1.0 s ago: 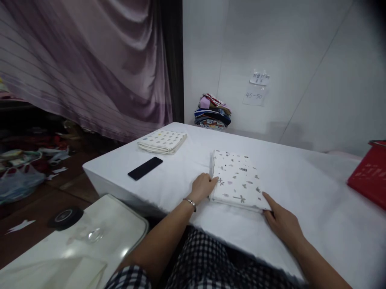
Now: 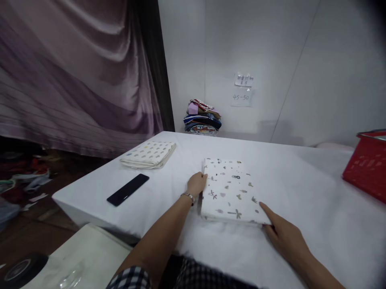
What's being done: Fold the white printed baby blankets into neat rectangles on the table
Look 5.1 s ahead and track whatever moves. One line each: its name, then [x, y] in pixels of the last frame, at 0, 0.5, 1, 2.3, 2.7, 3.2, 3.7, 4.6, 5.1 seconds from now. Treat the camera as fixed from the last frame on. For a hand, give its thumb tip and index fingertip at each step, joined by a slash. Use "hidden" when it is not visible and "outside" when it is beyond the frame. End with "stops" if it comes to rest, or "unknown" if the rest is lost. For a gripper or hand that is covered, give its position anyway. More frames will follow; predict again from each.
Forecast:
white baby blanket with small mixed prints: [230, 189] [230, 189] [230, 188] [229, 189] [228, 188] [228, 187] [227, 187] [256, 199] [258, 198]
left hand: [206, 175]/[204, 179] [206, 168]/[204, 170] [212, 170]/[212, 164] [199, 220]/[203, 212] [208, 221]/[204, 215] [204, 225]/[209, 204] [200, 214]/[214, 209] [250, 215]/[253, 208] [219, 178]/[216, 181]
right hand: [268, 223]/[261, 204] [267, 224]/[260, 204] [268, 223]/[259, 203] [218, 221]/[213, 211] [214, 215]/[209, 209] [217, 222]/[208, 210] [263, 222]/[244, 211] [293, 213]/[281, 199] [257, 238]/[246, 216]

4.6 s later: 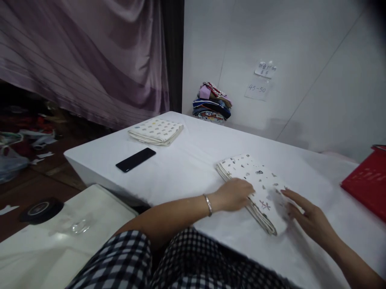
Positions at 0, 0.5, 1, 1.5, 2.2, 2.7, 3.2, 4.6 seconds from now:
left hand: [250, 200]/[253, 194] [223, 164]/[220, 166] [226, 162]/[222, 164] [227, 161]/[223, 162] [228, 157]/[225, 160] [228, 158]/[226, 161] [227, 158]/[226, 161] [222, 159]/[218, 163]
right hand: [289, 205]/[280, 192] [251, 219]/[246, 200] [250, 220]/[243, 205] [249, 220]/[241, 207] [251, 222]/[242, 209] [235, 168]/[236, 158] [233, 161]/[235, 155] [233, 194]/[232, 175]

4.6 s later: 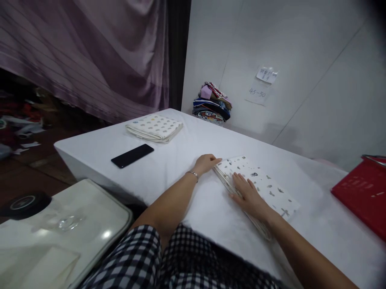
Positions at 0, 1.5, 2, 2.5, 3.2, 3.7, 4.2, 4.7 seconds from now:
white baby blanket with small mixed prints: [256, 190] [254, 188] [251, 186] [250, 183] [251, 189] stops
left hand: [221, 159]/[216, 163] [224, 162]/[221, 162] [222, 159]/[219, 160] [221, 164]/[219, 164] [218, 178]/[214, 174] [214, 175]/[212, 175] [222, 172]/[217, 172] [228, 163]/[221, 165]
right hand: [230, 195]/[231, 176] [260, 231]/[255, 212] [254, 223]/[250, 204] [274, 222]/[261, 200] [258, 216]/[251, 198] [225, 207]/[223, 186] stops

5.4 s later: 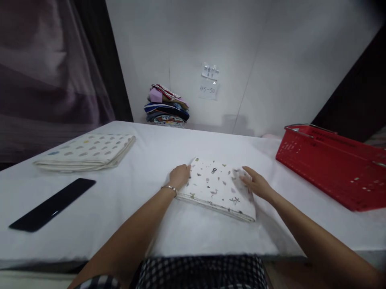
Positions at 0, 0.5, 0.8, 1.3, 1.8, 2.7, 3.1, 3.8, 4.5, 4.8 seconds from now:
white baby blanket with small mixed prints: [217, 187] [218, 186] [218, 187] [223, 181] [224, 182] [225, 184] [225, 185] [221, 186] stops
left hand: [190, 166]/[187, 172] [197, 165]/[188, 173] [198, 167]/[189, 173] [201, 173]/[192, 174] [200, 186]/[187, 173] [200, 194]/[190, 178] [200, 192]/[187, 178] [193, 185]/[188, 180] [193, 184]/[189, 185] [193, 184]/[189, 180]
right hand: [239, 178]/[240, 168] [244, 184]/[251, 179] [244, 184]/[242, 179] [250, 179]/[257, 174] [256, 193]/[257, 184] [254, 200]/[256, 185] [255, 199]/[257, 184] [215, 165]/[212, 159] [197, 160]/[194, 162] [197, 159]/[196, 162]

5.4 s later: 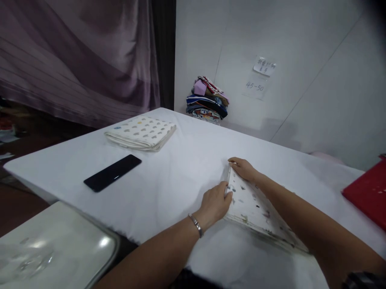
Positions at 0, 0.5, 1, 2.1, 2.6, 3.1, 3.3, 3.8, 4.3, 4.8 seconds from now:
white baby blanket with small mixed prints: [258, 208] [261, 203] [262, 203] [250, 201] [244, 198] [249, 196] stops
left hand: [230, 193]/[229, 187] [228, 191]/[227, 186] [227, 191]/[223, 182] [219, 166]/[217, 158] [210, 159]/[206, 158] [207, 162]/[205, 166] [213, 159]/[207, 166] [213, 162]/[207, 167] [218, 172]/[210, 179] [220, 178]/[214, 183]
right hand: [230, 164]/[226, 163] [224, 176]/[219, 170] [268, 182]/[268, 174] [273, 193]/[268, 198] [261, 193]/[259, 182] [229, 221]/[223, 199] [230, 221]/[223, 200] [228, 227]/[222, 208] [235, 222]/[228, 207] [235, 221]/[228, 208]

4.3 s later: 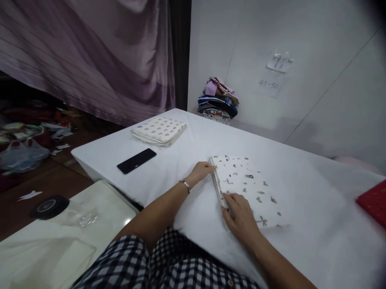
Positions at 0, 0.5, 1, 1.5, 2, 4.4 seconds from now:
white baby blanket with small mixed prints: [245, 190] [245, 190] [244, 191] [244, 191] [243, 190] [261, 208]
left hand: [217, 167]/[210, 172] [219, 172]/[213, 176] [215, 173]/[212, 176] [214, 167]/[212, 170] [214, 162]/[211, 165] [239, 184]/[228, 174]
right hand: [226, 208]/[222, 196] [226, 207]/[222, 196] [225, 207]/[221, 198] [223, 210]/[220, 201] [221, 213]/[218, 204] [285, 212]/[276, 207]

